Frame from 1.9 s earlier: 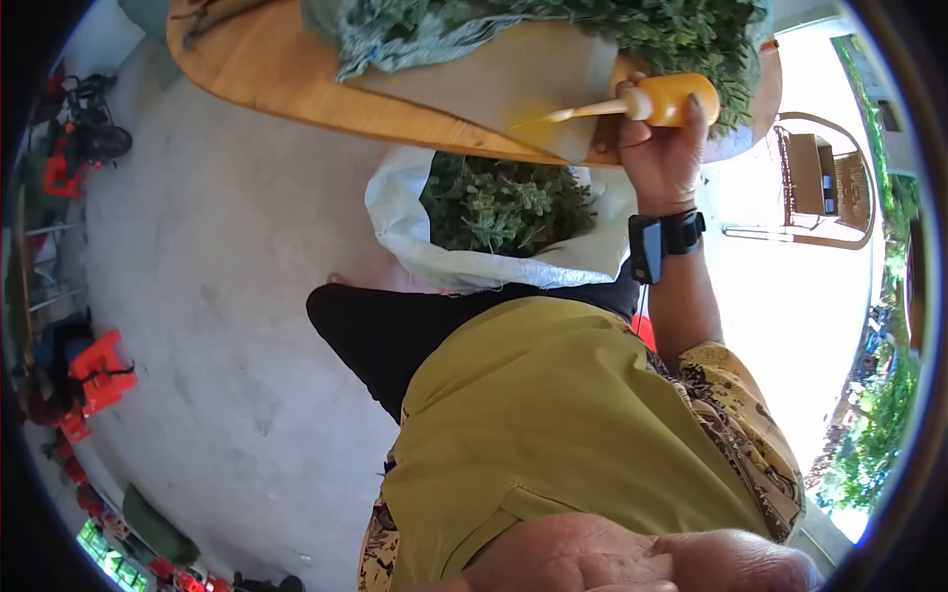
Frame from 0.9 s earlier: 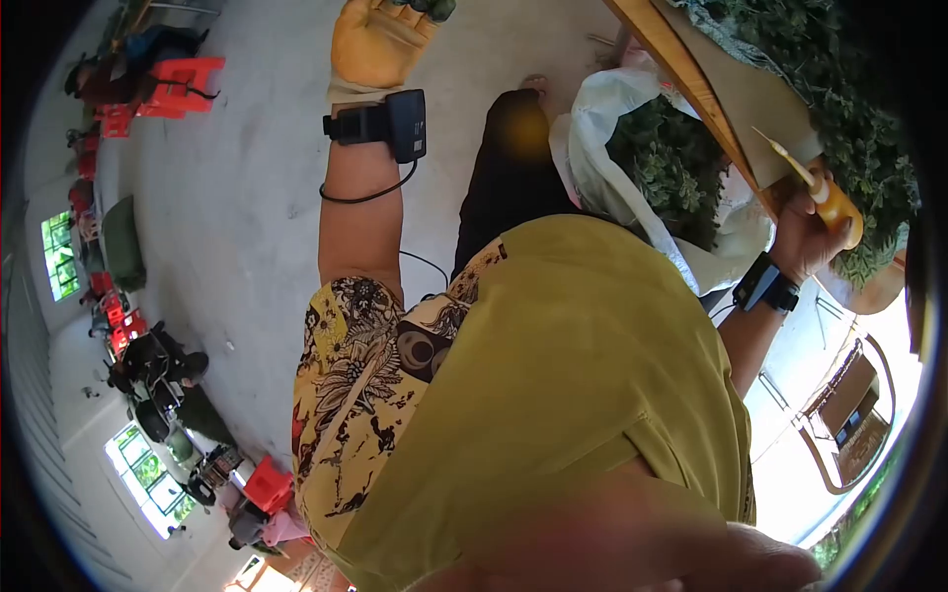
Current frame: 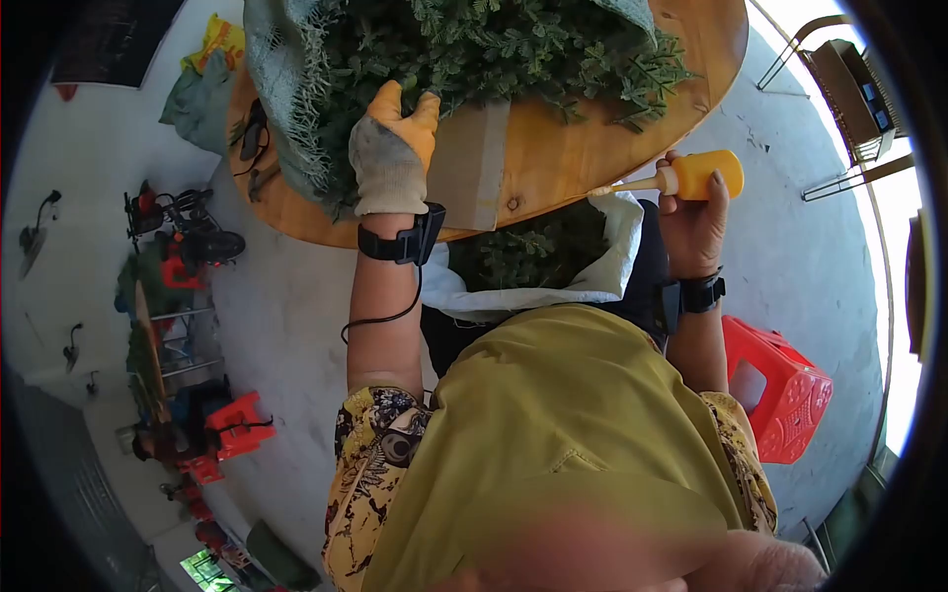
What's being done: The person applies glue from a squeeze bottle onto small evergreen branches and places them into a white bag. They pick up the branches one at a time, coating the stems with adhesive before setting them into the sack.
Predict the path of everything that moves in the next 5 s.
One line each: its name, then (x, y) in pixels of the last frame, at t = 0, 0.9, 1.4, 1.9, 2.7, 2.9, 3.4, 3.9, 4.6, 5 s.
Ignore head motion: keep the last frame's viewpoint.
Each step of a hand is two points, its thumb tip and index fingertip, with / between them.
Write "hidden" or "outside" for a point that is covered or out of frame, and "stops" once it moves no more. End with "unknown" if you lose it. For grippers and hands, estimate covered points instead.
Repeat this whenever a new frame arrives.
yellow glue squeeze bottle: (702, 175) (677, 166) (614, 132) (602, 129) (626, 124) (632, 124) (660, 128) (612, 125) (634, 117) (646, 118)
left hand: (428, 98)/(409, 94) (443, 217)/(443, 218) (444, 216)/(448, 211) (440, 219)/(448, 209) (448, 215)/(442, 222) stops
right hand: (717, 171)/(684, 151) (693, 164)/(660, 141) (621, 125)/(595, 109) (604, 122)/(576, 110) (625, 116)/(608, 104) (631, 116)/(614, 103) (667, 120)/(642, 103) (614, 115)/(582, 106) (636, 108)/(611, 98) (647, 109)/(621, 95)

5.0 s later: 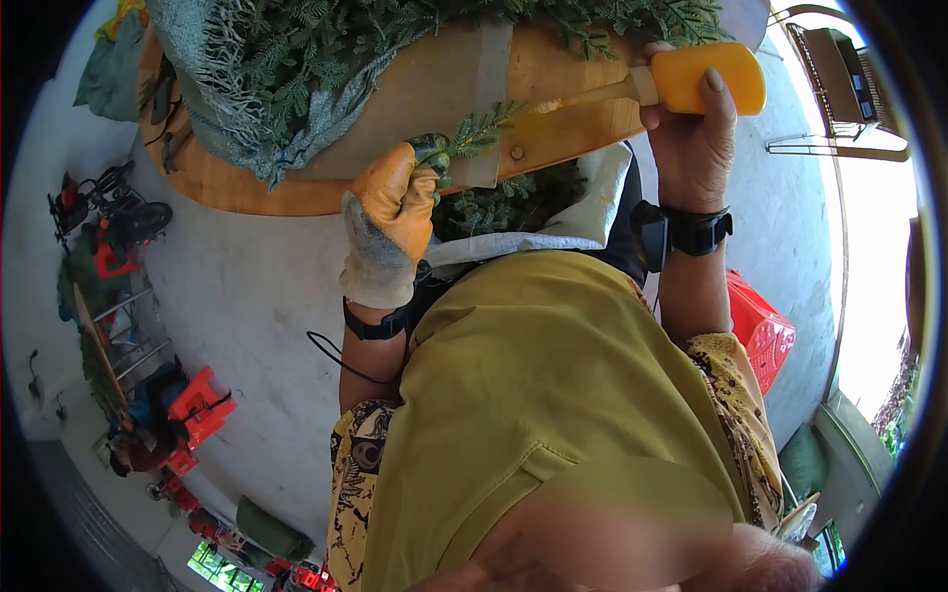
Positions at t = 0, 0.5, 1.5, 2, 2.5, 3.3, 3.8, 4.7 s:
yellow glue squeeze bottle: (704, 80) (703, 81) (671, 76) (700, 80) (715, 124) (738, 138) (725, 140) (686, 149)
small evergreen sprig: (478, 130) (477, 127) (475, 126) (476, 126) (468, 235) hidden hidden hidden
small evergreen sprig: hidden hidden hidden hidden hidden hidden (347, 56) (478, 233)
left hand: (438, 164)/(423, 170) (429, 166)/(420, 169) (432, 166)/(428, 165) (439, 164)/(430, 169) (423, 250)/(431, 236) outside (309, 70)/(322, 53) (452, 217)/(461, 219)
right hand: (714, 73)/(672, 44) (711, 75)/(687, 50) (676, 67)/(646, 46) (708, 71)/(681, 48) (727, 119)/(704, 91) (749, 136)/(719, 110) (737, 137)/(708, 109) (705, 149)/(655, 114)

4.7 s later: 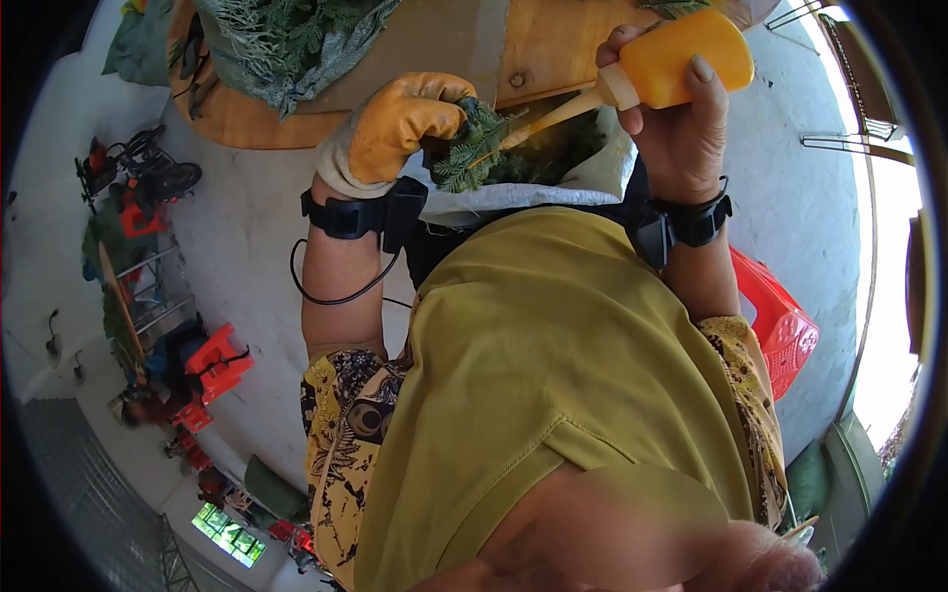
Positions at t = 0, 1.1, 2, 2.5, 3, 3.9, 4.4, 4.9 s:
yellow glue squeeze bottle: (681, 61) (693, 66) (683, 69) (691, 70) (704, 75) (735, 77) (726, 75) (726, 75)
left hand: (447, 138)/(454, 138) (462, 141)/(466, 142) (464, 146)/(466, 146) (466, 149)/(469, 148) (469, 144)/(473, 149) outside outside (379, 55)/(392, 47)
right hand: (701, 59)/(645, 28) (706, 61)/(656, 38) (692, 67)/(650, 41) (704, 63)/(649, 42) (716, 70)/(672, 45) (749, 77)/(717, 47) (739, 71)/(707, 47) (742, 71)/(709, 45)

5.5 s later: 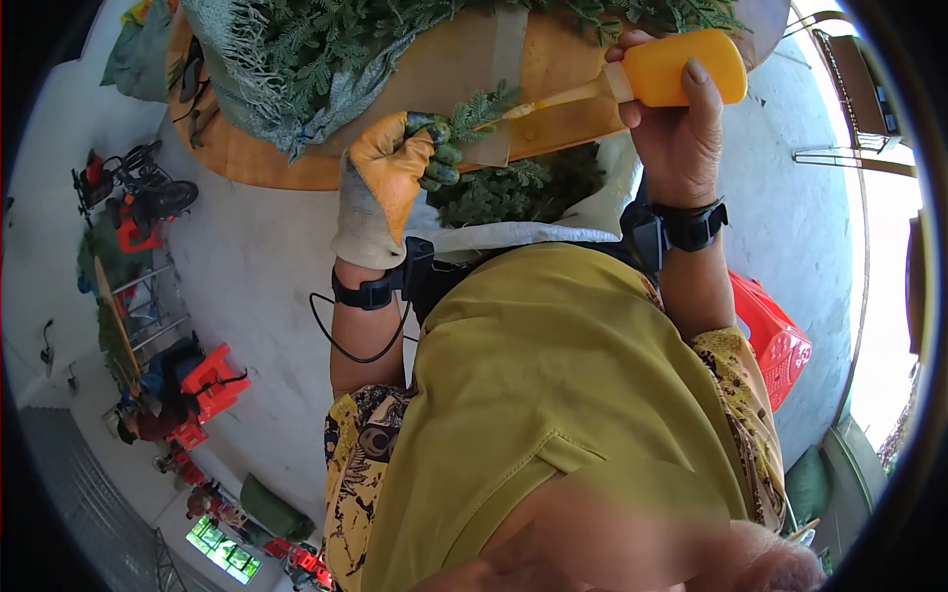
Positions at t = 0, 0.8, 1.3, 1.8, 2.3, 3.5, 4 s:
yellow glue squeeze bottle: (680, 70) (651, 57) (669, 57) (720, 86) (730, 102) (688, 123) (699, 128)
small evergreen sprig: (480, 115) (474, 116) (479, 113) (485, 110) (491, 112) (473, 140) (466, 135)
left hand: (428, 131)/(441, 135) (429, 136)/(443, 138) (426, 136)/(442, 137) (486, 141)/(440, 99) (457, 130)/(451, 123) (478, 166)/(480, 135) (473, 162)/(470, 133)
right hand: (697, 66)/(655, 38) (657, 47)/(625, 30) (674, 48)/(646, 31) (734, 78)/(698, 56) (744, 96)/(707, 70) (705, 117)/(665, 82) (712, 123)/(677, 89)

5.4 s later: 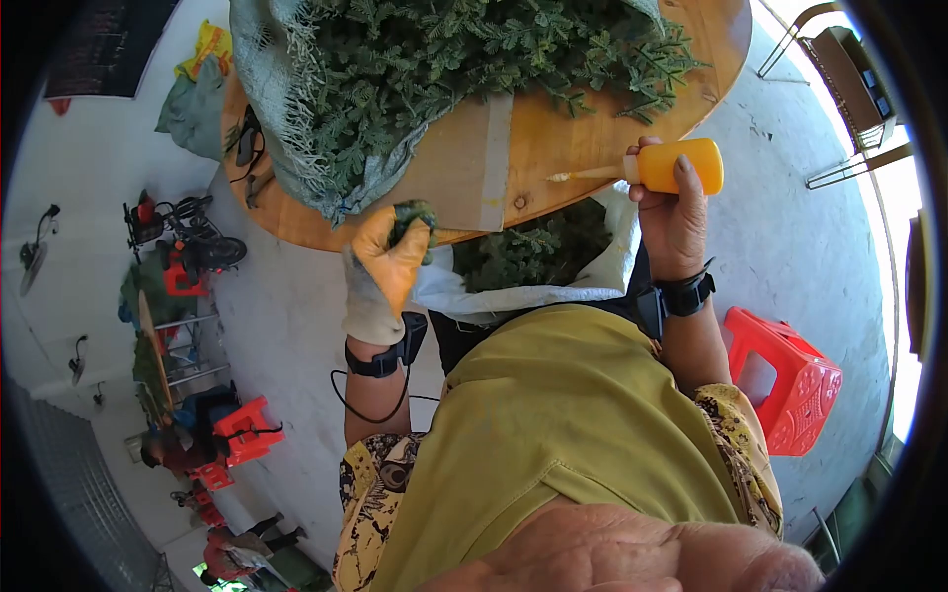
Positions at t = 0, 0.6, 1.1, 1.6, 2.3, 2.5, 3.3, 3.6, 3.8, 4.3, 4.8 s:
yellow glue squeeze bottle: (675, 167) (689, 168) (690, 168) (689, 161) (699, 162) (697, 161) (650, 160) (648, 160) (653, 163) (669, 169) (681, 170)
small evergreen sprig: hidden hidden (435, 137) (458, 158) (473, 159) (437, 165) (474, 188) stops
left hand: (429, 227)/(434, 219) (371, 35)/(360, 43) (429, 183)/(433, 167) (425, 170)/(417, 166) (465, 164)/(452, 172) (432, 185)/(435, 172) (480, 212)/(475, 183) (482, 212)/(475, 181) (482, 210)/(475, 182) (480, 209)/(475, 192) (478, 212)/(471, 193)
right hand: (681, 160)/(668, 139) (694, 161)/(668, 143) (697, 158)/(673, 138) (699, 151)/(672, 131) (705, 152)/(681, 136) (708, 154)/(681, 132) (668, 146)/(622, 127) (665, 149)/(622, 129) (668, 153)/(631, 131) (682, 160)/(651, 138) (692, 160)/(664, 140)

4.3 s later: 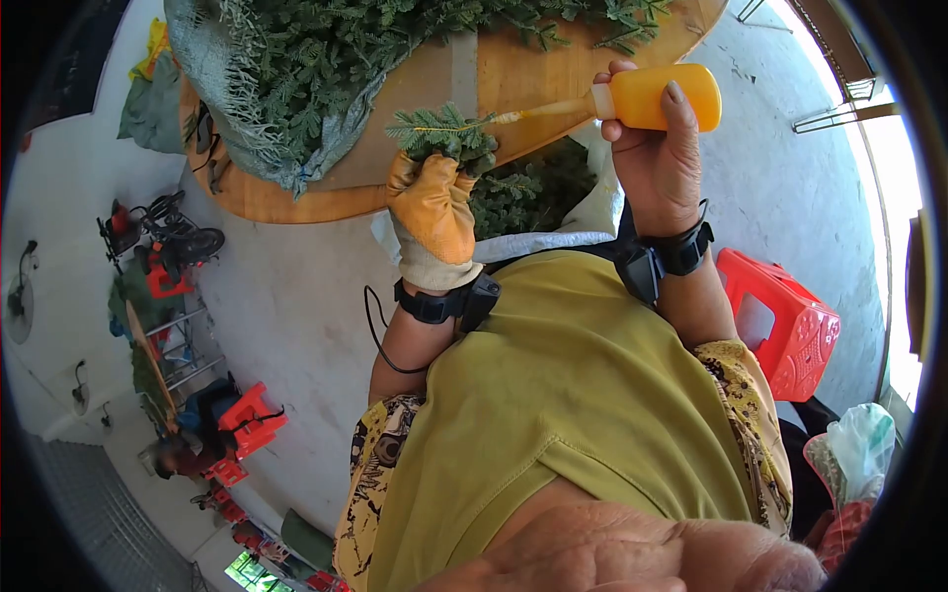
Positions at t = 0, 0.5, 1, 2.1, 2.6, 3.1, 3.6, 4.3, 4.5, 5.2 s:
yellow glue squeeze bottle: (661, 98) (673, 99) (686, 101) (682, 101) (671, 92) (674, 84) (653, 87) (629, 87) stops
small evergreen sprig: (441, 132) (442, 134) (463, 221) hidden hidden hidden hidden hidden hidden hidden
small evergreen sprig: hidden hidden hidden (341, 91) (439, 153) (440, 146) (465, 157) (465, 161) (466, 161) (467, 140)
left hand: (448, 156)/(440, 137) (447, 159)/(436, 138) (440, 238)/(440, 231) (320, 110)/(316, 90) (400, 159)/(409, 142) (402, 152)/(409, 140) (423, 157)/(437, 143) (430, 160)/(439, 147) (429, 162)/(437, 149) (424, 152)/(440, 122)
right hand: (675, 88)/(637, 65) (685, 88)/(652, 69) (696, 90)/(662, 72) (691, 89)/(654, 73) (698, 85)/(650, 57) (699, 78)/(647, 50) (670, 79)/(623, 61) (642, 77)/(602, 65) (646, 76)/(609, 63) (643, 71)/(608, 59)

